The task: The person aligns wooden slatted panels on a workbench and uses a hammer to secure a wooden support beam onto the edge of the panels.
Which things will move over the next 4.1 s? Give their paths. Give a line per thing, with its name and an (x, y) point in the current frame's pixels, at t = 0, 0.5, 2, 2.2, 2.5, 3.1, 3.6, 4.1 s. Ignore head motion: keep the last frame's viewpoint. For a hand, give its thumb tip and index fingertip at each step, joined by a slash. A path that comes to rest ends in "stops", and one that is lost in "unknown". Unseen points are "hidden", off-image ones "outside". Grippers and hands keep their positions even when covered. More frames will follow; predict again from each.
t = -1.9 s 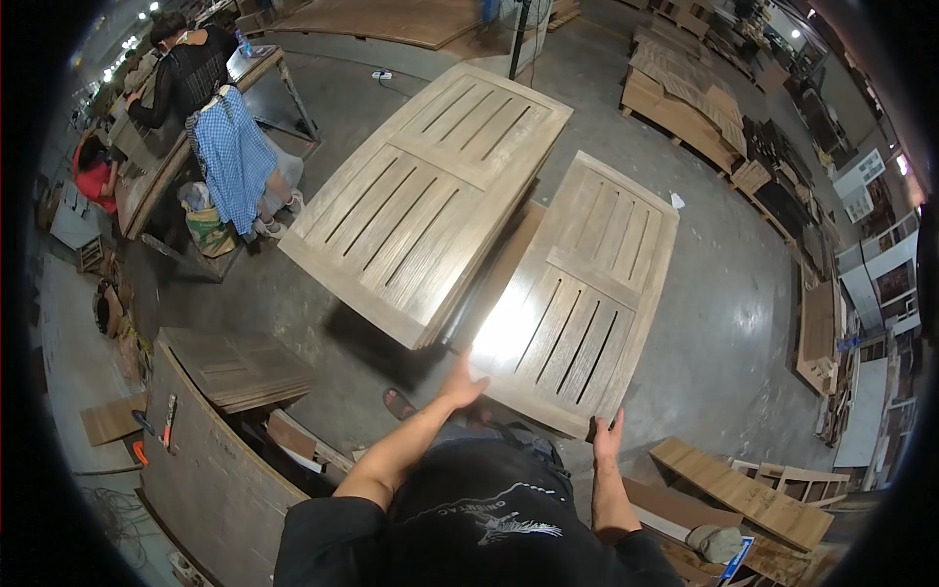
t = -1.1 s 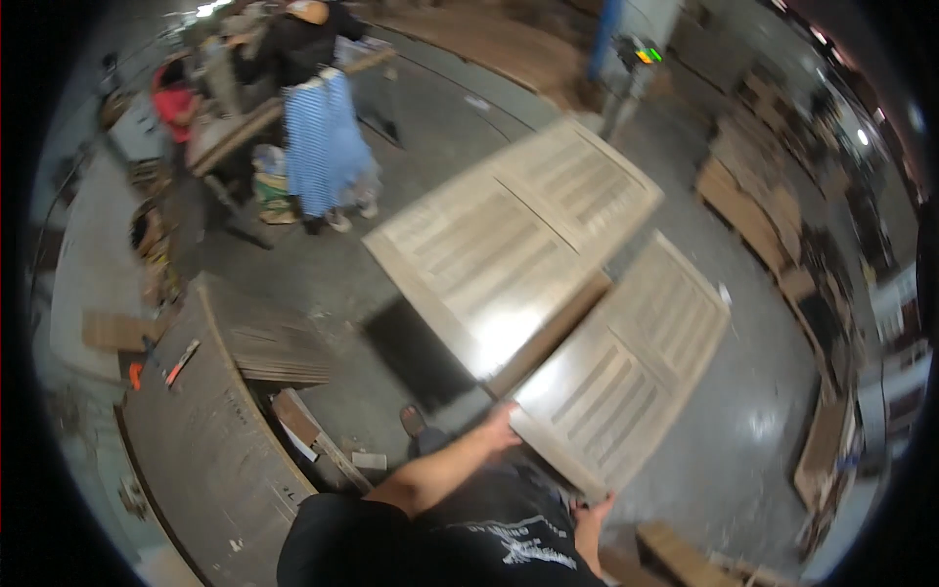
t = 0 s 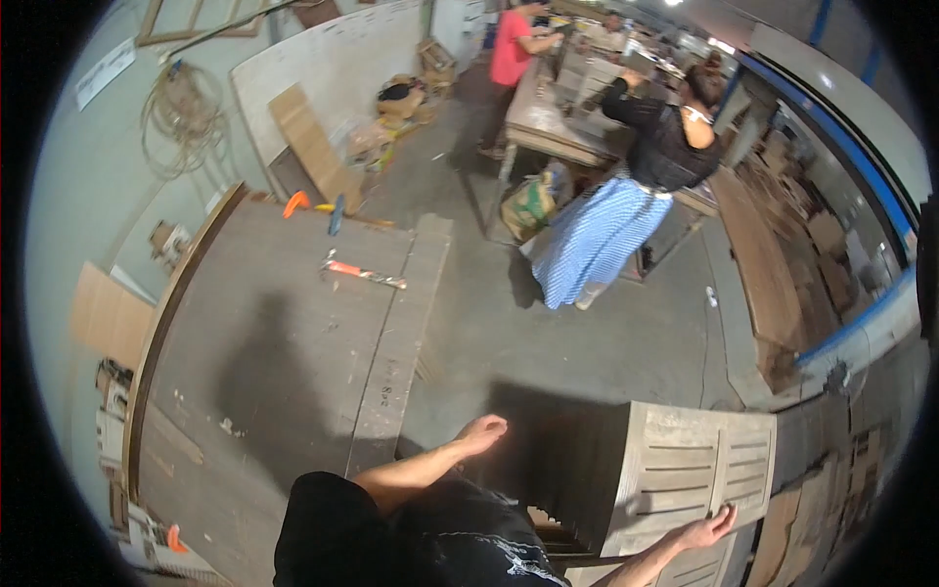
slatted wooden door panel: hidden hidden (474, 340) (482, 333) (487, 354) (500, 268) (336, 265) (268, 392)
left hand: (506, 426)/(506, 424) (435, 343)/(429, 329) (434, 301)/(424, 281) (501, 327)/(482, 317) (485, 322)/(480, 316) (371, 345)/(369, 337) (334, 478)/(342, 470) (315, 507)/(327, 501)
right hand: (728, 512)/(735, 504) (613, 365)/(611, 361) (482, 343)/(485, 345) (468, 377)/(467, 362) (473, 418)/(469, 414) (510, 339)/(481, 347) (452, 265)/(447, 251) (322, 339)/(316, 327)

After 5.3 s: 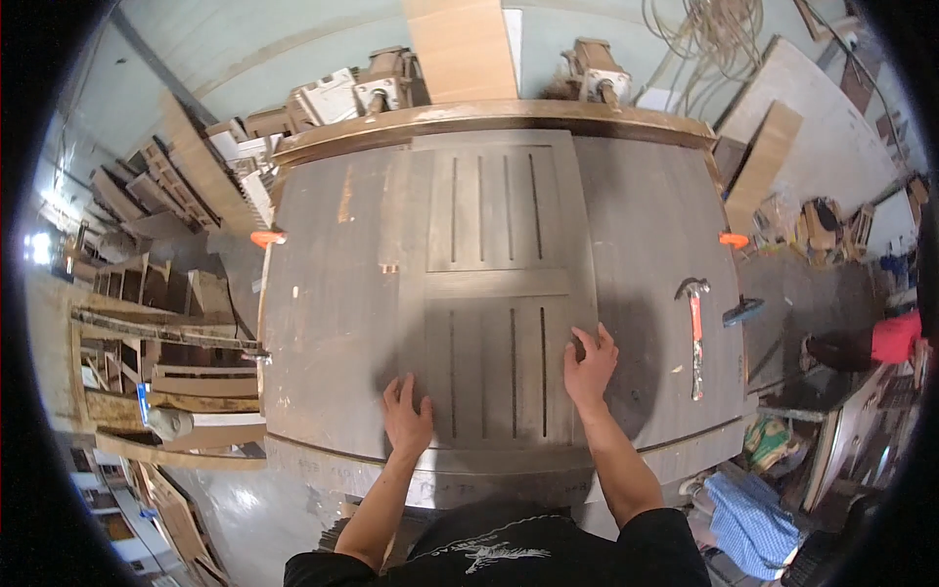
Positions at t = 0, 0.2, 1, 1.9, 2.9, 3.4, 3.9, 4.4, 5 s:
slatted wooden door panel: (496, 285) (497, 286) (498, 289) (495, 289) (506, 287) (499, 289) (501, 469) (470, 372) (530, 300)
left hand: (428, 402)/(412, 376) (425, 381)/(405, 353) (430, 265)/(397, 242) (427, 266)/(397, 243) (425, 401)/(400, 377) (429, 425)/(412, 404) (605, 520)/(604, 466) (333, 455)/(355, 377) (380, 318)/(349, 295)
right hand: (575, 349)/(579, 330) (580, 338)/(595, 315) (573, 265)/(584, 251) (569, 267)/(581, 252) (579, 418)/(613, 391) (619, 429)/(627, 389) outside/(560, 550) (622, 399)/(633, 371) (686, 362)/(688, 359)

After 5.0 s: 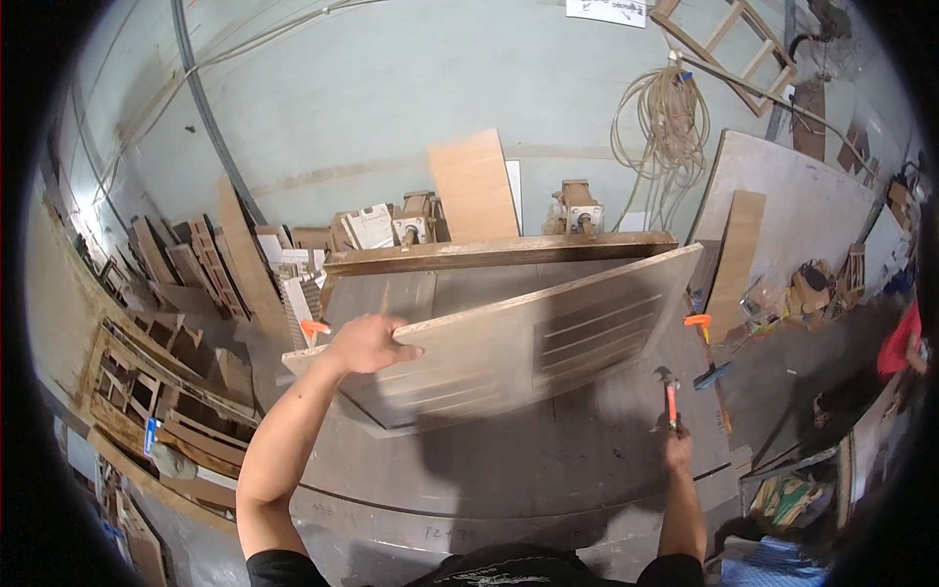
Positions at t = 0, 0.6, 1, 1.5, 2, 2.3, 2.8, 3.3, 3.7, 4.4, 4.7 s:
slatted wooden door panel: (514, 352) (496, 377) (490, 386) (500, 381) (502, 383) (511, 385) (532, 382) (564, 390) (545, 375) (556, 384) (572, 372)
claw hammer with orange handle: (672, 405) (618, 327) (630, 218) (661, 195) (673, 192) (599, 252) (623, 303) (681, 428) (689, 446) stops
left hand: (419, 355)/(398, 345) (497, 346)/(470, 335) (501, 350)/(472, 341) (499, 344)/(471, 332) (499, 344)/(468, 334) (498, 347)/(467, 337) (495, 348)/(462, 336) (486, 339)/(451, 326) (361, 365)/(335, 352) (360, 373)/(333, 378) (349, 401)/(340, 418)
right hand: (669, 429)/(673, 427) (659, 391)/(660, 329) (648, 332)/(649, 256) (635, 316)/(642, 237) (661, 311)/(664, 242) (629, 335)/(623, 267) (640, 372)/(644, 318) (675, 468)/(685, 443) (604, 503)/(615, 491) (526, 456)/(501, 456) (575, 469)/(565, 461)

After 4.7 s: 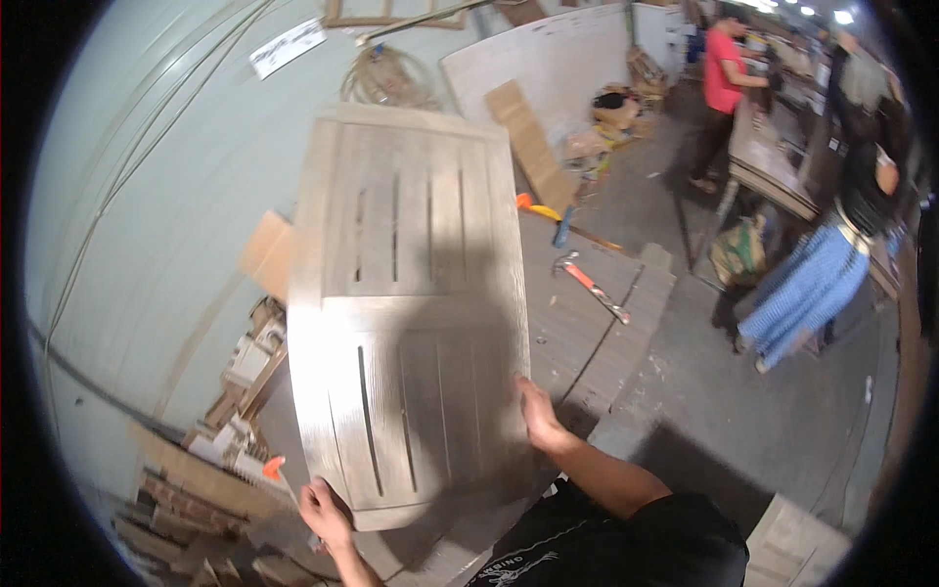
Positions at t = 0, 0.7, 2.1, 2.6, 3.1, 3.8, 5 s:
slatted wooden door panel: (414, 313) (727, 508) hidden hidden hidden hidden hidden
left hand: (316, 479)/(326, 498) (497, 451)/(509, 441) outside outside (646, 525)/(653, 516) (617, 363)/(611, 339) (619, 360)/(613, 341)
right hand: (519, 381)/(511, 384) outside unknown

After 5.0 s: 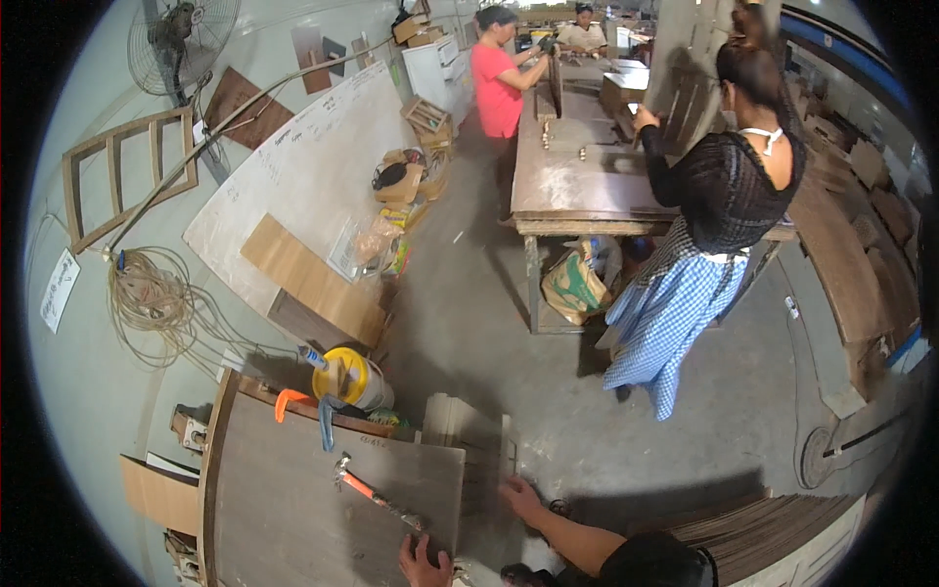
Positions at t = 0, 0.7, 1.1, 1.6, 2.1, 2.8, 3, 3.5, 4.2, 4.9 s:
slatted wooden door panel: (508, 492) (532, 522) (533, 517) (309, 542) outside (279, 586) outside (282, 586) stops
left hand: (442, 549)/(426, 533) (535, 519)/(522, 513) (430, 577)/(431, 567) outside outside outside outside outside outside outside
right hand: (499, 485)/(501, 482) (509, 546)/(504, 539) (543, 546)/(523, 545) (504, 545)/(500, 534) (376, 568)/(366, 552) (349, 567)/(333, 555) (353, 569)/(338, 559) (355, 577)/(341, 570) (357, 577)/(343, 566) (281, 542)/(272, 531)

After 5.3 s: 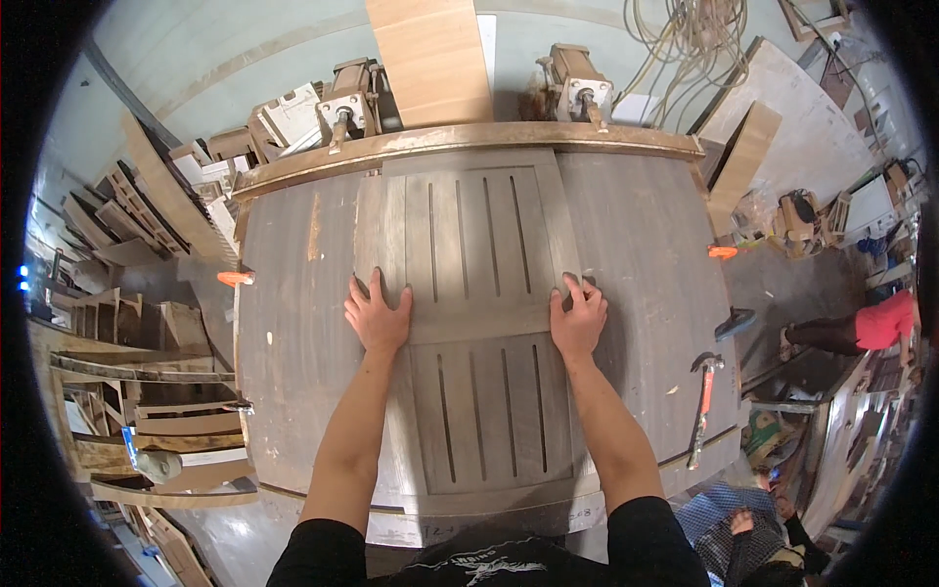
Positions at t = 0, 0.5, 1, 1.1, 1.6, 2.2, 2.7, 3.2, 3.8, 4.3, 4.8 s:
slatted wooden door panel: (477, 320) (479, 319) (483, 319) (482, 318) (484, 318) (547, 389) (576, 543) (570, 442) (596, 454) (566, 454) (546, 451)
claw hammer with orange handle: (704, 406) (704, 406) (704, 406) (704, 406) (704, 406) (704, 406) (704, 406) (704, 406) (767, 409) (727, 523) (761, 491)
left hand: (407, 292)/(375, 269) (407, 290)/(375, 267) (404, 291)/(372, 268) (398, 300)/(370, 275) (405, 464)/(391, 442) (410, 485)/(423, 463) outside/(560, 516) (367, 561)/(397, 495) (581, 453)/(567, 420) (601, 440)/(563, 406) (601, 439)/(555, 409)
right hand: (559, 296)/(569, 277) (556, 295)/(565, 276) (571, 319)/(580, 293) (571, 352)/(588, 321) (568, 450)/(602, 421) (639, 503)/(638, 482) outside (664, 443)/(685, 425) (735, 445)/(732, 431) (735, 554)/(758, 515) (747, 538)/(787, 494)

